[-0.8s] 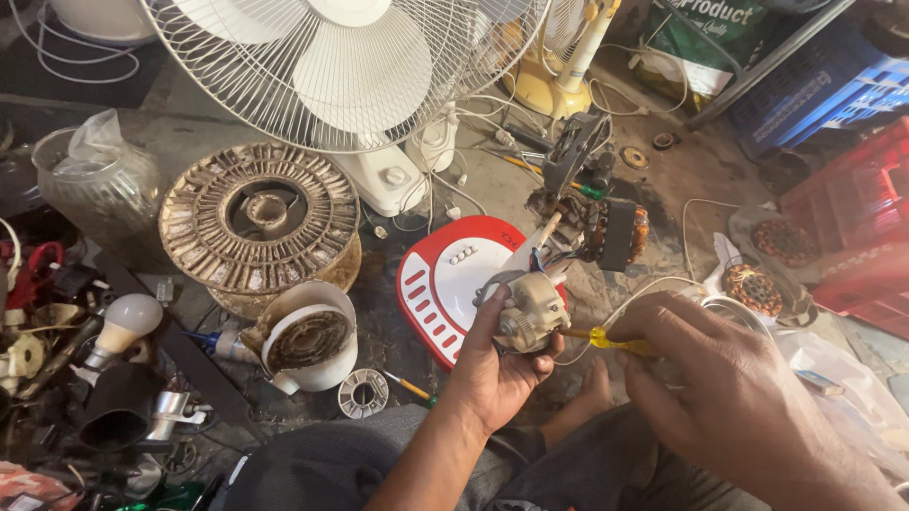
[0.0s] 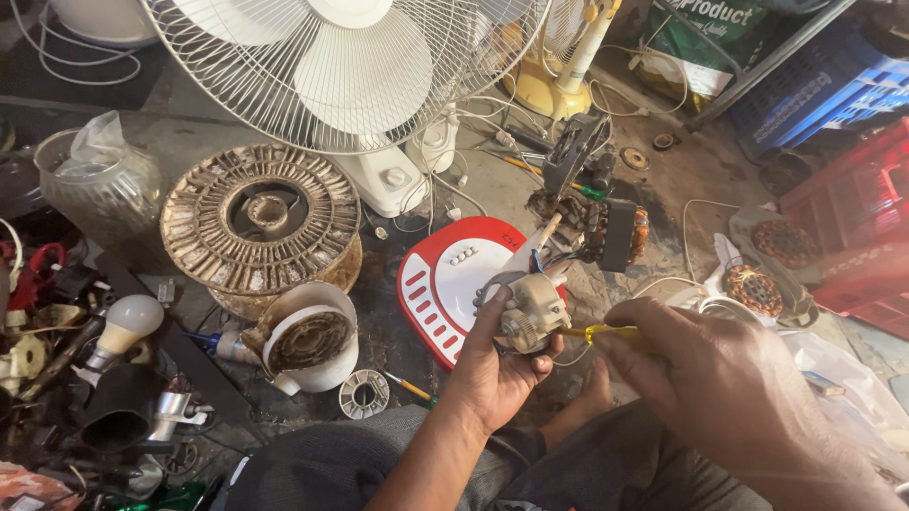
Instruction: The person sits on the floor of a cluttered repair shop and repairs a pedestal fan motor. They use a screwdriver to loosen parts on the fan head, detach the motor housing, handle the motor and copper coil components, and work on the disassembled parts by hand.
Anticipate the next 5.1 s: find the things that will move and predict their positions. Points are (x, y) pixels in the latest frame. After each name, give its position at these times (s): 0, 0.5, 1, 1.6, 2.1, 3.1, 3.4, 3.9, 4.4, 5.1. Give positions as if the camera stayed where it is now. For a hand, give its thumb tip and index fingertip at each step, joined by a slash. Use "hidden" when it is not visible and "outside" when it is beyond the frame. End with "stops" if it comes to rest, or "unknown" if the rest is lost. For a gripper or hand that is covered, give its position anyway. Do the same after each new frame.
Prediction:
yellow-handled screwdriver: (605, 335) (586, 331) (616, 323) hidden hidden (588, 340) (587, 343) (581, 342) (577, 361) hidden
right hand: (618, 351)/(619, 324) (599, 362)/(583, 312) (636, 338)/(619, 276) (556, 346)/(521, 267) (560, 347)/(535, 266) (605, 349)/(600, 317) (593, 356)/(594, 325) (586, 365)/(584, 325) (590, 380)/(566, 348) (559, 351)/(543, 269)

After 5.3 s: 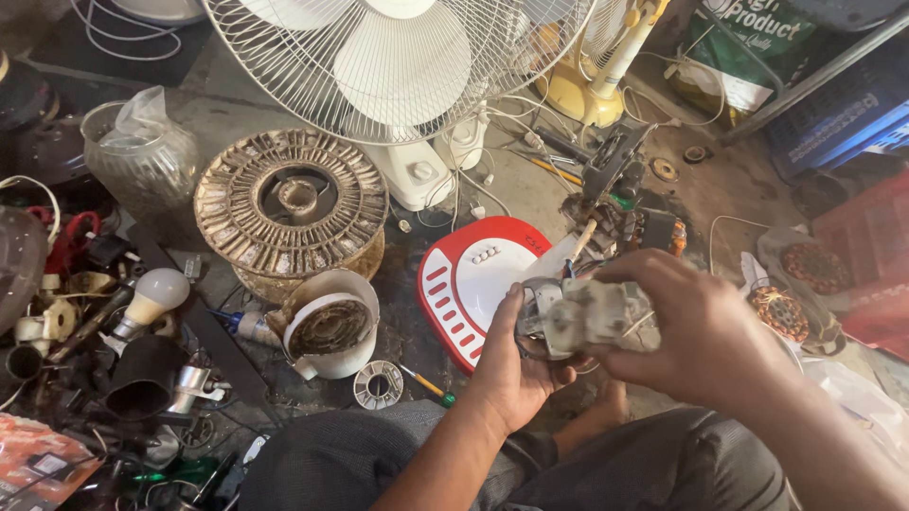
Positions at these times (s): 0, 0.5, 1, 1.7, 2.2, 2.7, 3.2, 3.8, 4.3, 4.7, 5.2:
yellow-handled screwdriver: hidden hidden (634, 400) hidden hidden hidden (617, 465) (587, 466) (588, 472) (553, 465) (588, 436)
cream plastic fan gearbox: (591, 317) (635, 380) (588, 376) (526, 421) (528, 426) (526, 422) (578, 381) (545, 391) (542, 395) (496, 409) (503, 400)
left hand: (512, 286)/(570, 300) (494, 299)/(542, 305) (491, 321)/(527, 323) (497, 377)/(545, 369) (497, 377)/(529, 381) (499, 381)/(528, 381) (407, 365)/(416, 356) (373, 387)/(370, 382) (372, 384)/(371, 382) (440, 378)/(440, 351) (506, 346)/(518, 300)
right hand: (597, 354)/(603, 272) (618, 407)/(654, 348) (562, 398)/(621, 347) (556, 464)/(552, 455) (526, 484)/(563, 410) (532, 474)/(551, 414) (596, 387)/(578, 387) (563, 393)/(550, 399) (563, 397)/(550, 404) (523, 395)/(528, 381) (562, 360)/(562, 329)

